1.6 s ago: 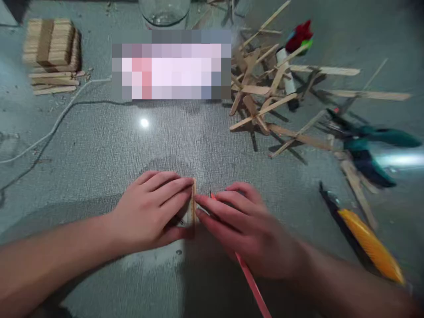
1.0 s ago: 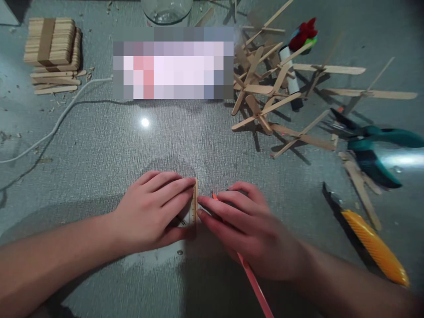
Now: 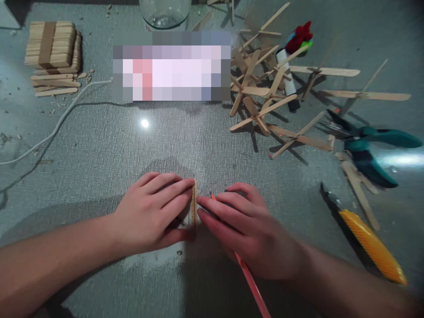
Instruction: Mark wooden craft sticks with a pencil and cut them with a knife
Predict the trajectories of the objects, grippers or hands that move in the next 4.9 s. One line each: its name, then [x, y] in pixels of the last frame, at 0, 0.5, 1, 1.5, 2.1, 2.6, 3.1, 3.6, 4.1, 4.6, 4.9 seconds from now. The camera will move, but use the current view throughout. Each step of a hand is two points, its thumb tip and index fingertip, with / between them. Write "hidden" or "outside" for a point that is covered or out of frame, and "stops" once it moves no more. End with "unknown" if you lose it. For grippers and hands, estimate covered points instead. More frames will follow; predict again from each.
red pencil: [241, 262] [301, 240] [294, 240] [292, 240] [292, 238] [293, 234] [293, 236] [292, 235] stops
right hand: [215, 223]/[198, 215] [225, 206]/[225, 215] [211, 204]/[222, 218] [210, 202]/[220, 216] [211, 204]/[224, 219] [211, 204]/[222, 217] [211, 206]/[217, 216] [211, 205]/[220, 218] [211, 205]/[223, 219] stops

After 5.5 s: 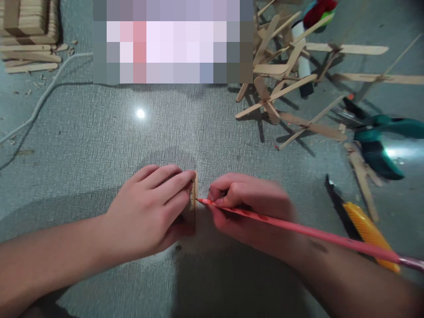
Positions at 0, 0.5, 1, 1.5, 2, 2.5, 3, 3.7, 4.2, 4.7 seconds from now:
red pencil: [305, 231] [306, 229] [305, 243] [238, 252] [240, 250] [239, 253] [248, 254] [249, 250] [249, 248] [302, 240]
clear triangular ruler: [186, 209] [186, 209] [186, 209] [184, 208] [181, 205] [177, 208] [181, 209] [185, 210] stops
left hand: [194, 223]/[190, 196] [192, 222]/[189, 196] [191, 221]/[187, 196] [197, 224]/[182, 196] [186, 223]/[185, 203] [188, 236]/[194, 220] [185, 224]/[189, 211] [188, 223]/[192, 209] [189, 219]/[195, 207] [191, 216]/[194, 205]
right hand: [212, 202]/[229, 216] [213, 199]/[228, 213] [219, 198]/[225, 210] [212, 203]/[192, 191] [214, 207]/[196, 195] [216, 211]/[194, 197] [216, 208]/[198, 199] [219, 212]/[200, 204] [219, 210]/[202, 204] [232, 198]/[216, 203]

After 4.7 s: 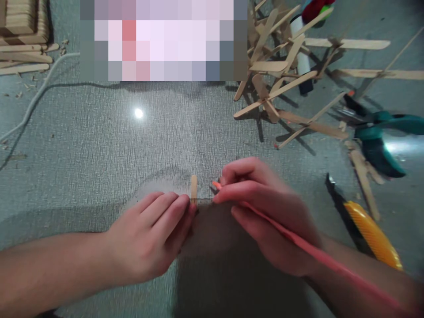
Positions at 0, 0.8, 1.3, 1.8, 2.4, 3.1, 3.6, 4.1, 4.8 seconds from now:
red pencil: [305, 246] [305, 228] [304, 231] [302, 232] [302, 229] [302, 222] [302, 232] [301, 240] [301, 239]
left hand: [191, 219]/[193, 208] [188, 222]/[195, 208] [187, 222]/[193, 208] [188, 222]/[194, 208] [187, 222]/[193, 208] [187, 220]/[191, 208] [188, 226]/[189, 220] [185, 224]/[190, 215] [188, 224]/[190, 214]
right hand: [231, 201]/[215, 207] [215, 204]/[223, 215] [214, 205]/[224, 216] [214, 206]/[225, 216] [213, 205]/[222, 216] [215, 203]/[224, 214] [217, 206]/[225, 219] [215, 210]/[222, 224] [216, 211]/[223, 223]

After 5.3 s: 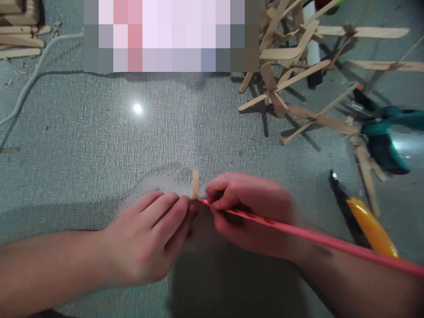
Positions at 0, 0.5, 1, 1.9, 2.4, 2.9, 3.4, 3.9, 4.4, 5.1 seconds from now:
red pencil: [306, 234] [306, 233] [305, 233] [260, 258] [263, 258] [269, 260] [310, 234] stops
clear triangular ruler: [186, 214] [186, 214] [185, 214] [187, 186] [186, 180] stops
left hand: [188, 220]/[192, 211] [188, 220]/[192, 210] [187, 221]/[191, 210] [184, 217]/[194, 206] [190, 204]/[192, 197] [191, 200]/[197, 187] [189, 199]/[197, 187] [190, 202]/[198, 186] [189, 203]/[198, 187] [188, 204]/[197, 189]
right hand: [215, 205]/[225, 219] [214, 206]/[224, 219] [213, 205]/[222, 219] [215, 197]/[192, 190] [213, 197]/[197, 198] [217, 196]/[201, 202] [220, 204]/[230, 215] [216, 202]/[229, 213] stops

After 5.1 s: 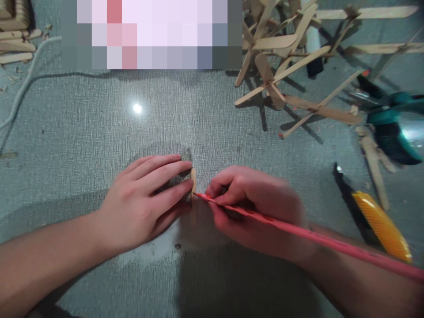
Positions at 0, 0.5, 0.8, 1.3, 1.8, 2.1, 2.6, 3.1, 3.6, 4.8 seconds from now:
red pencil: [306, 234] [306, 234] [305, 234] [305, 231] [249, 252] [252, 253] stops
left hand: [186, 203]/[194, 188] [187, 202]/[195, 188] [189, 203]/[195, 189] [187, 202]/[195, 187] [187, 201]/[197, 182] [188, 203]/[197, 184] [187, 201]/[196, 178] [187, 201]/[194, 179] [187, 200]/[195, 176] [187, 201]/[192, 182]
right hand: [212, 201]/[225, 214] [211, 201]/[225, 214] [211, 200]/[224, 214] [213, 201]/[225, 214] [212, 207]/[196, 202] [210, 205]/[196, 201] [212, 205]/[198, 204] stops

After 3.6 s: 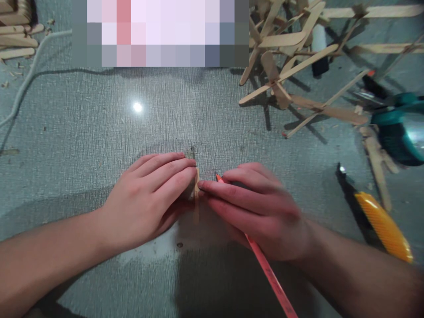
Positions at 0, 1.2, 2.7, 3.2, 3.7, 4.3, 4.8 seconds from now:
red pencil: [257, 251] [258, 253] [258, 251] [275, 255] [310, 238] stops
left hand: [189, 199]/[199, 175] [190, 200]/[195, 181] [190, 200]/[196, 181] [189, 199]/[200, 182] stops
right hand: [216, 205]/[204, 204] [215, 205]/[204, 204] [214, 204]/[205, 202] [221, 204]/[207, 205] [214, 203]/[229, 216] stops

